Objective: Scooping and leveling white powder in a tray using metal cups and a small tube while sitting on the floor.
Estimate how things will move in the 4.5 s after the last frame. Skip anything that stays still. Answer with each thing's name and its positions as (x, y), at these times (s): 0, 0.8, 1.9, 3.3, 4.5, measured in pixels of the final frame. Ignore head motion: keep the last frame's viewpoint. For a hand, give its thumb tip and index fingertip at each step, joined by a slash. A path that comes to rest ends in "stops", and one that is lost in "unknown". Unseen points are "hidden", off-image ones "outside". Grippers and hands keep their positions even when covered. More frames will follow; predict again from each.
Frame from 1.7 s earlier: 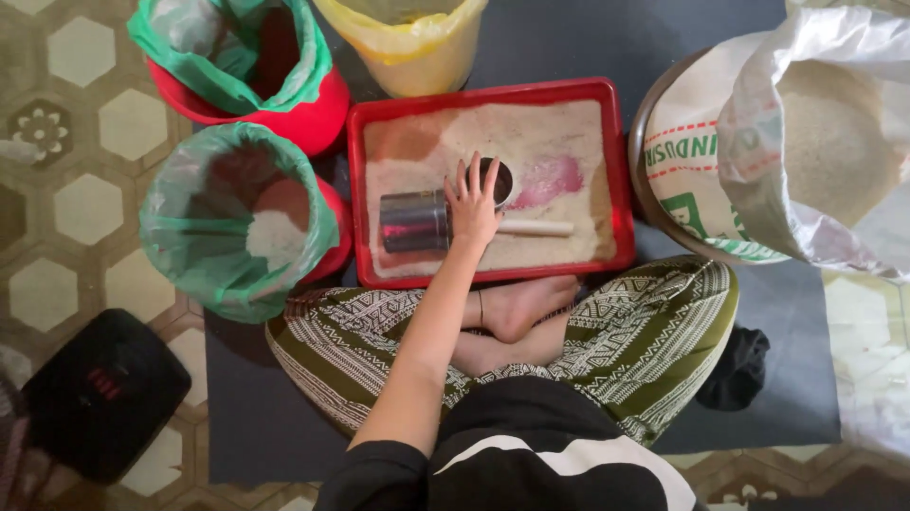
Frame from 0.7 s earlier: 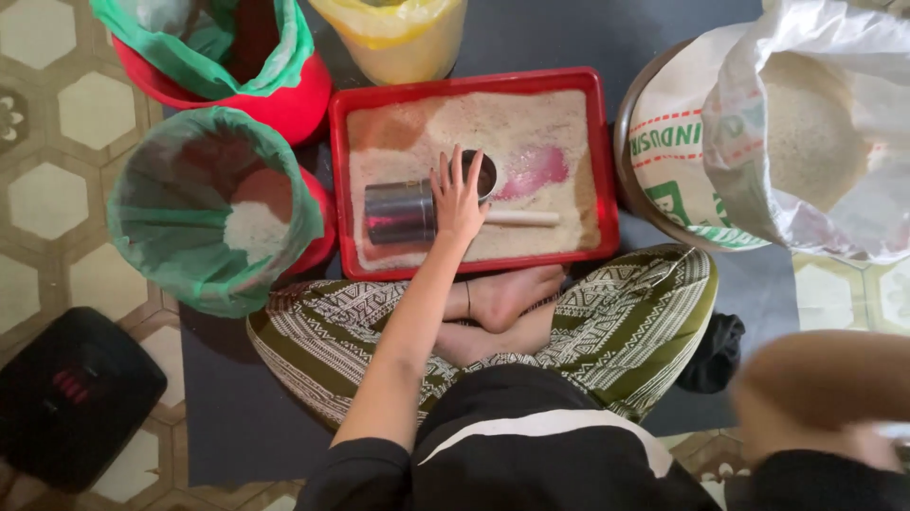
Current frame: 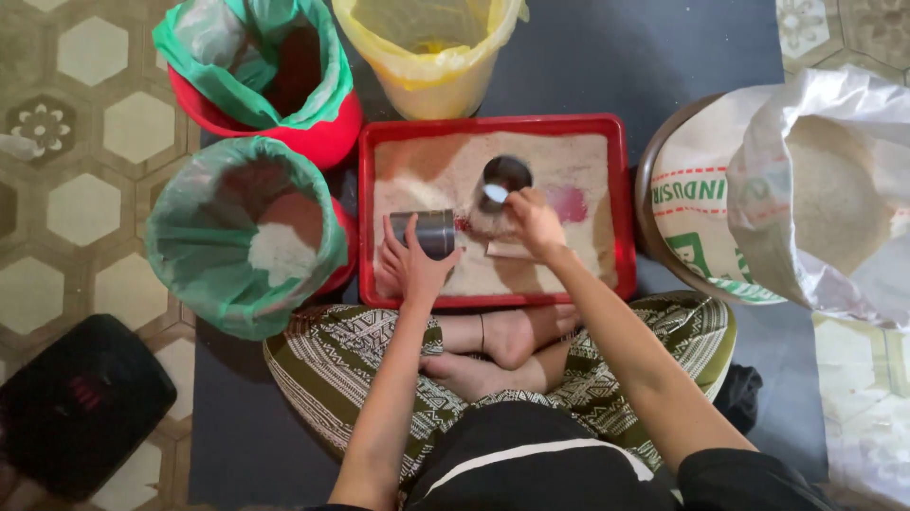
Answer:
large gray metal can: (422, 234) (431, 188) (436, 233) (434, 176) (413, 230)
small shiny steel cup: (503, 185) (585, 177) (530, 194) (493, 207) (493, 207)
small white tube: (523, 251) (523, 251) (523, 251) (535, 259) (530, 229)
left hand: (463, 255)/(417, 215) (467, 216)/(439, 173) (434, 236)/(386, 226) (473, 209)/(445, 162) (455, 246)/(411, 213)
right hand: (507, 214)/(507, 208) (577, 195)/(576, 196) (525, 225)/(523, 216) (529, 261)/(531, 244) (538, 236)/(536, 221)

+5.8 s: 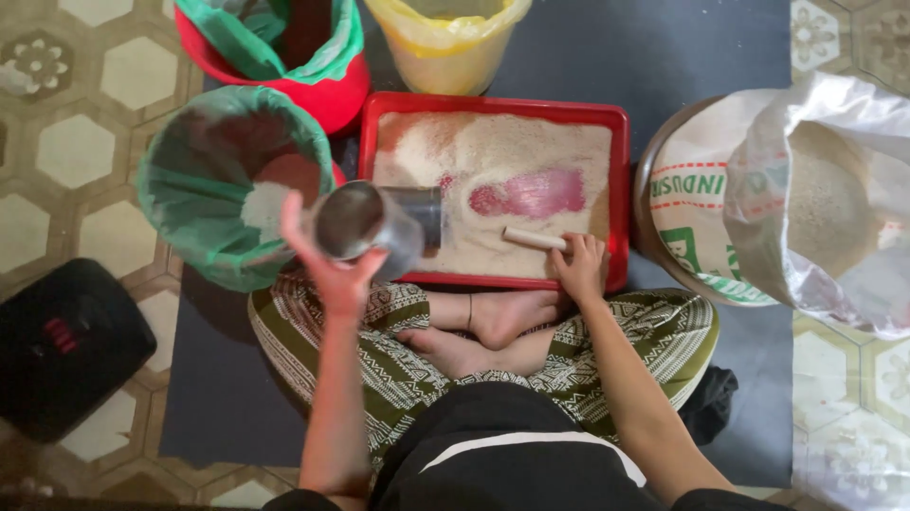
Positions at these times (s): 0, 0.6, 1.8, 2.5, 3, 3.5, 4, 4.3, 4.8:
large gray metal can: (412, 217) (412, 217) (412, 217) (412, 217) (412, 217) (412, 217) (412, 221) (453, 206) (423, 191)
small shiny steel cup: (365, 229) (238, 256) (131, 205) (484, 225) (496, 245) (504, 242) (582, 255) (537, 236) (510, 249)
small white tube: (543, 241) (543, 241) (544, 240) (557, 226) (576, 164) (577, 187) stops
left hand: (397, 242)/(296, 195) (269, 227)/(222, 193) (199, 225)/(167, 158) (501, 246)/(480, 184) (514, 257)/(492, 209) (497, 239)/(494, 210) (443, 247)/(397, 203) (488, 231)/(440, 185) (449, 226)/(423, 171)
right hand: (552, 252)/(564, 239) (555, 253)/(566, 238) (557, 250)/(568, 236) (562, 239)/(571, 226) (576, 188)/(587, 177) (521, 253)/(516, 227) (585, 279)/(577, 271) (549, 263)/(528, 245) (518, 271)/(503, 268)

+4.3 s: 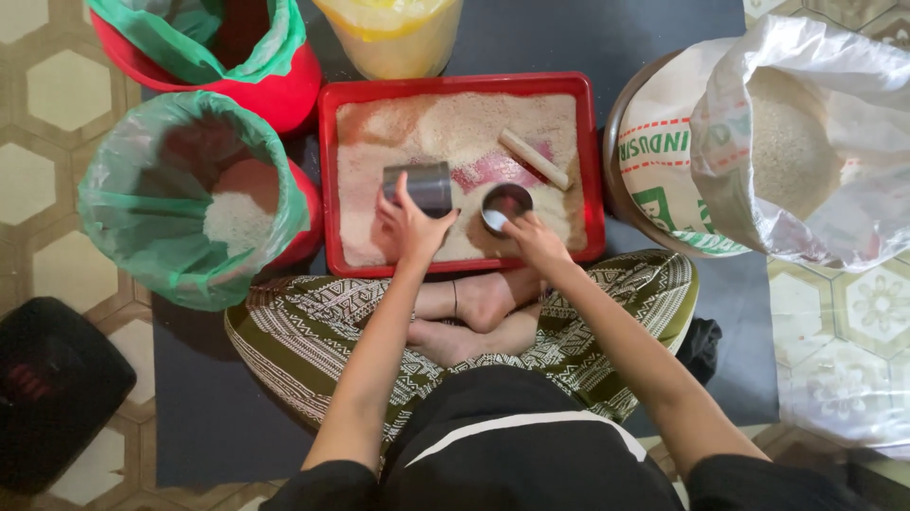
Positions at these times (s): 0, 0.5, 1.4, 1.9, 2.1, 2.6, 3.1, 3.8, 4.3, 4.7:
large gray metal can: (418, 190) (385, 179) (440, 179) (412, 198) (397, 211) (408, 156) (442, 118) (388, 188) (378, 220) (379, 209)
small shiny steel cup: (506, 210) (480, 226) (503, 187) (508, 151) (496, 155) (472, 170) stops
left hand: (457, 212)/(403, 171) (418, 212)/(382, 158) (480, 197)/(434, 159) (396, 195)/(380, 188) (385, 209)/(361, 200) (430, 170)/(378, 136) (455, 167)/(462, 122) (429, 214)/(384, 168) (418, 208)/(381, 194) (395, 169)/(379, 175)
right hand: (523, 236)/(499, 221) (492, 247)/(477, 246) (512, 192)/(514, 188) (508, 171)/(505, 166) (494, 179)/(485, 175) (485, 224)/(491, 204) (497, 233)/(504, 220) (503, 226)/(513, 209) (535, 179)/(543, 159) (533, 172)/(542, 160)

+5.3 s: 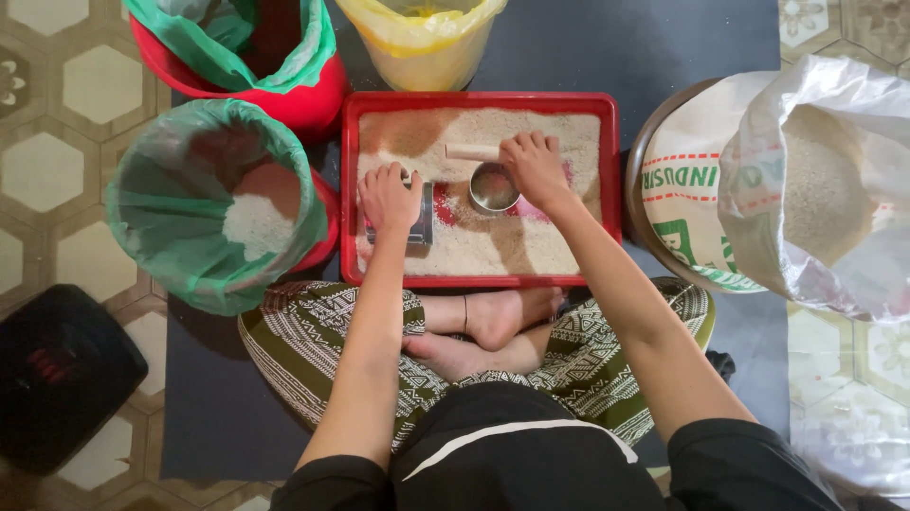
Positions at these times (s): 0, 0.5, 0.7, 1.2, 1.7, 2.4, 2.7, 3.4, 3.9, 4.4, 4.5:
small shiny steel cup: (493, 187) (493, 187) (495, 181) (483, 156) (301, 136) (303, 109) (287, 90) (238, 34) (535, 210) (492, 106) (470, 122)
small white tube: (488, 152) (502, 224) (492, 221) stops
right hand: (506, 163)/(504, 148) (513, 228)/(512, 204) (498, 220)/(514, 164) (465, 176)/(502, 112) (312, 185)/(274, 72) (336, 142)/(229, 110) (287, 121)/(216, 124) (251, 80)/(204, 71) (525, 216)/(545, 203) (481, 129)/(492, 131) (469, 148)/(478, 146)

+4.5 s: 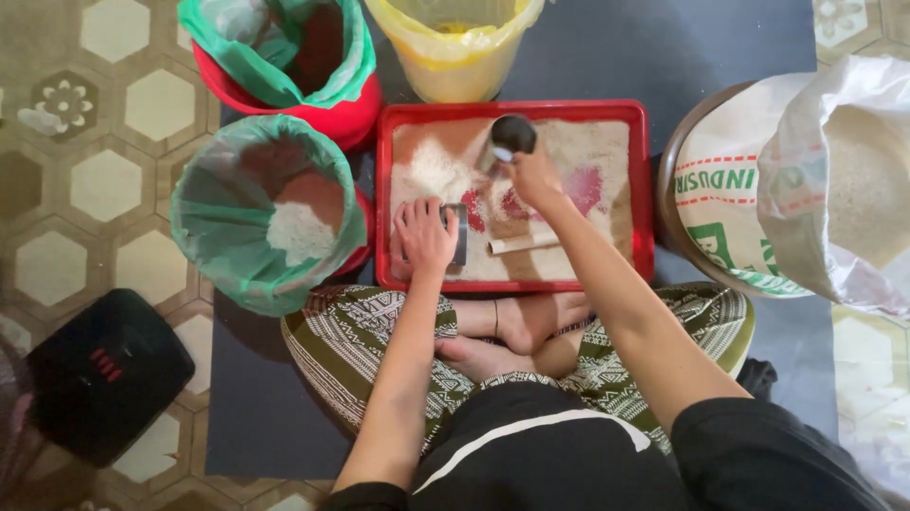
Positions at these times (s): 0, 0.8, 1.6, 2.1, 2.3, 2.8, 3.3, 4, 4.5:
large gray metal can: (432, 234) (432, 193) (493, 187) (433, 214) (434, 206) (469, 145) (483, 109) (416, 216) (415, 221)
small shiny steel cup: (506, 145) (593, 191) (561, 193) (548, 181) (505, 193) stops
small white tube: (530, 240) (530, 240) (530, 240) (530, 240) (530, 240) (530, 240) (530, 240) (518, 229) (494, 166)
left hand: (449, 209)/(440, 206) (470, 200)/(437, 170) (491, 169)/(468, 161) (414, 205)/(400, 202) (426, 202)/(397, 193) (492, 183)/(484, 145) (501, 157)/(516, 131) (450, 225)/(423, 198) (449, 240)/(422, 208)
right hand: (503, 168)/(511, 167) (581, 209)/(593, 209) (575, 194)/(573, 203) (535, 205)/(547, 202) (497, 219)/(507, 210) (510, 255)/(516, 235) (514, 254)/(518, 231) (522, 237)/(516, 220) (497, 173)/(495, 159)

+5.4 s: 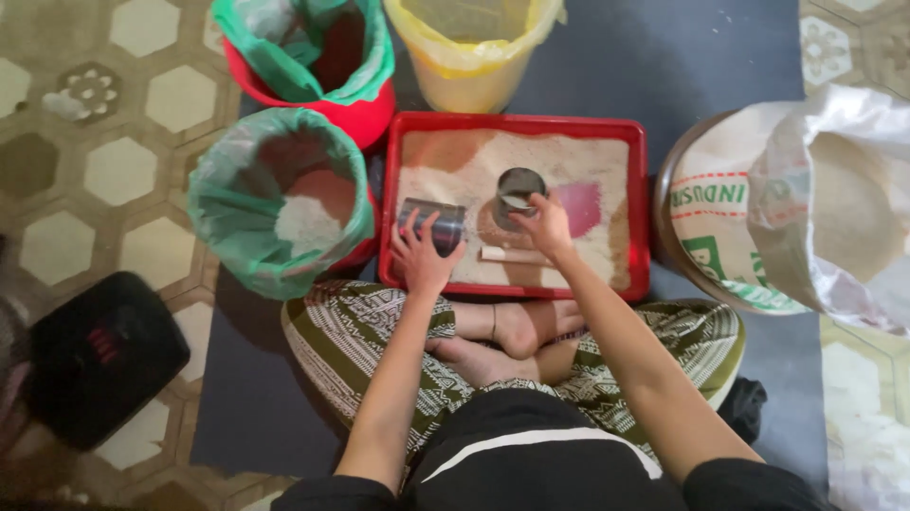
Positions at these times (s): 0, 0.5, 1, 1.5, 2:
small shiny steel cup: (519, 199) (374, 159) (339, 171) (274, 112) (333, 142)
right hand: (509, 217)/(526, 209) (381, 198)/(406, 166) (375, 194)/(296, 160) (272, 119)/(234, 121) (365, 158)/(330, 127)

